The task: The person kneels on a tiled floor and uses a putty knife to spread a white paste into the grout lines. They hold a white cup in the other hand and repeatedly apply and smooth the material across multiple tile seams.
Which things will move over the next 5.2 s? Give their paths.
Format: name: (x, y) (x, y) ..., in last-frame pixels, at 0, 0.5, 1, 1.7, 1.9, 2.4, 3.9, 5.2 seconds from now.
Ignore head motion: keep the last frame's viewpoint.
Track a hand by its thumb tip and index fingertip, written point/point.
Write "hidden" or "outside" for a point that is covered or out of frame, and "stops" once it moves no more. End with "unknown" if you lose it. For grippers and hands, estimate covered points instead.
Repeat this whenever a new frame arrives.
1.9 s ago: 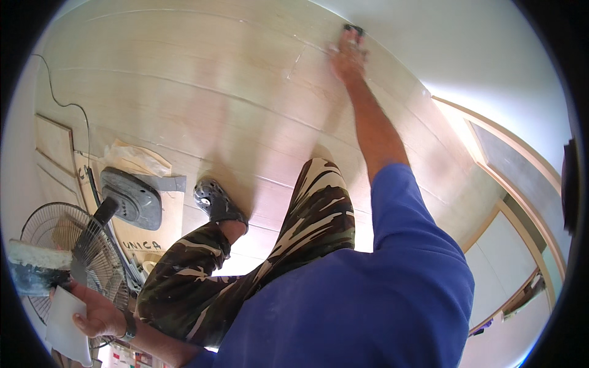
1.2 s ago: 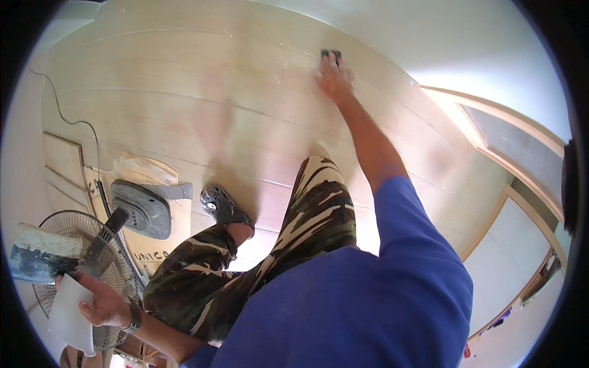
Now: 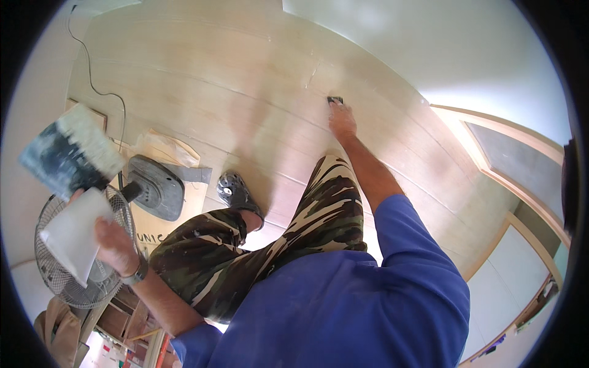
small dark scouring pad: (335, 101) (362, 118) (154, 272) (171, 215) hidden hidden (349, 61) (317, 35)
white plastic cup: (78, 235) (117, 176) (178, 186) (173, 182) (166, 182) (106, 181) (88, 224) (79, 235)
wide paste-covered putty knife: (72, 154) (127, 82) (156, 111) (145, 115) (153, 109) (182, 65) (99, 153) (87, 174)
left hand: (96, 217)/(76, 197) (166, 187)/(143, 161) (214, 211)/(176, 168) (201, 193)/(159, 161) (201, 192)/(158, 156) (168, 163)/(147, 139) (109, 220)/(91, 185) (104, 238)/(79, 195)
right hand: (331, 115)/(330, 103) (366, 133)/(363, 107) (188, 278)/(144, 270) (179, 214)/(177, 209) (183, 200)/(184, 198) (124, 270)/(114, 232) (334, 70)/(347, 56) (300, 48)/(313, 32)

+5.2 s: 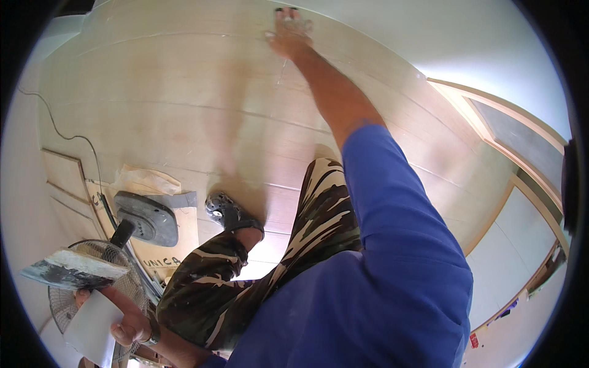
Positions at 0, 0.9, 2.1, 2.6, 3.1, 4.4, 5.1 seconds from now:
small dark scouring pad: (287, 15) (420, 75) (236, 4) (232, 11) (201, 22) outside (195, 22)
white plastic cup: (93, 329) (89, 326) (108, 341) (105, 338) (105, 342) hidden (119, 346)
wide paste-covered putty knife: (74, 270) (73, 273) (91, 299) (85, 291) (101, 309) (120, 337) (107, 332)
left hand: (113, 324)/(76, 291) (108, 324)/(76, 290) (130, 341)/(95, 313) (126, 335)/(90, 306) (125, 340)/(94, 310) (132, 355)/(114, 330) (124, 358)/(99, 323)
right hand: (268, 34)/(281, 12) (402, 70)/(421, 70) (216, 26)/(229, 1) (218, 40)/(226, 14) (191, 52)/(194, 22) (195, 7)/outside (192, 45)/(193, 17)

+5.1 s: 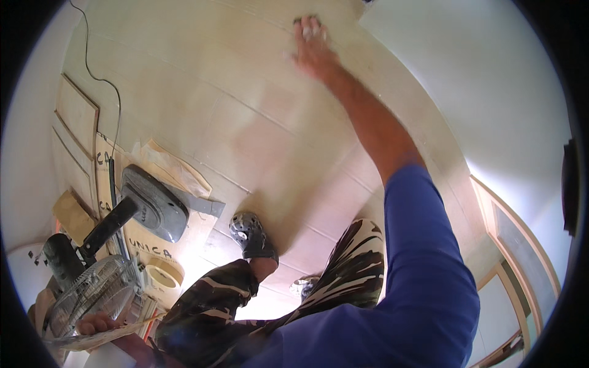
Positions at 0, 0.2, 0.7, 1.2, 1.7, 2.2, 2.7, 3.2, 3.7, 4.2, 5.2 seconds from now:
small dark scouring pad: (306, 23) (338, 5) (302, 18) (348, 34) (443, 138) (427, 132) (418, 124) (430, 133) (427, 143) (428, 144) (433, 140)
white plastic cup: (108, 358) (107, 361) (108, 360) (106, 358) (103, 367) outside outside outside outside outside outside
wide paste-covered putty knife: (94, 339) (94, 333) (93, 339) (89, 334) (79, 330) (66, 325) (72, 338) (81, 362) (78, 367) (83, 361) (82, 360)
right hand: (290, 44)/(306, 16) (301, 17)/outside (283, 45)/(297, 15) (317, 50)/(343, 31) (421, 125)/(444, 131) (404, 132)/(426, 127) (400, 124)/(416, 112) (409, 133)/(427, 124) (406, 143)/(423, 133) (407, 149)/(424, 136) (420, 145)/(430, 131)

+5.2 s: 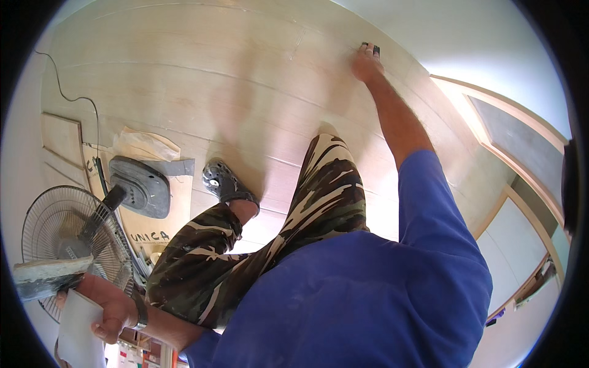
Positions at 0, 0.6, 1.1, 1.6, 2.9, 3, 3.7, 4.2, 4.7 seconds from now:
small dark scouring pad: (370, 51) (307, 30) (314, 19) (313, 14) (259, 10) (262, 11) (234, 9) (348, 47) (410, 69)
white plastic cup: (81, 331) (86, 333) (85, 331) (83, 328) (93, 334) (95, 333) (88, 324) (86, 315) (77, 310)
wide paste-covered putty knife: (51, 278) (58, 286) (61, 289) (61, 286) (71, 293) (79, 298) (70, 293) (59, 282) (50, 266)
left hand: (95, 325)/(62, 298) (103, 330)/(68, 299) (100, 325)/(69, 303) (100, 323)/(70, 300) (113, 344)/(75, 311) (111, 338)/(75, 307) (104, 330)/(71, 299) (99, 316)/(68, 291) (86, 307)/(57, 283)
right hand: (358, 59)/(364, 44) (305, 43)/(299, 27) (302, 29)/(308, 23) (298, 23)/(306, 16) (255, 27)/(250, 12) (260, 29)/(254, 13) (223, 34)/(223, 12) (324, 58)/(343, 44) (394, 68)/(409, 64)

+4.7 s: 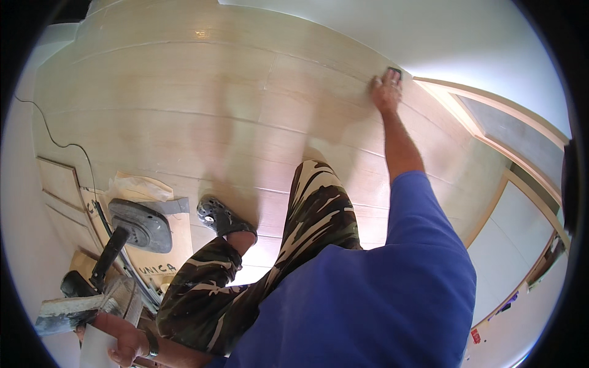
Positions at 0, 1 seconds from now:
small dark scouring pad: (393, 75) (389, 111)
white plastic cup: (99, 348) (87, 339)
wide paste-covered putty knife: (70, 314) (49, 277)
left hand: (106, 345)/(78, 327) (95, 324)/(61, 297)
right hand: (377, 77)/(392, 70) (367, 119)/(384, 107)

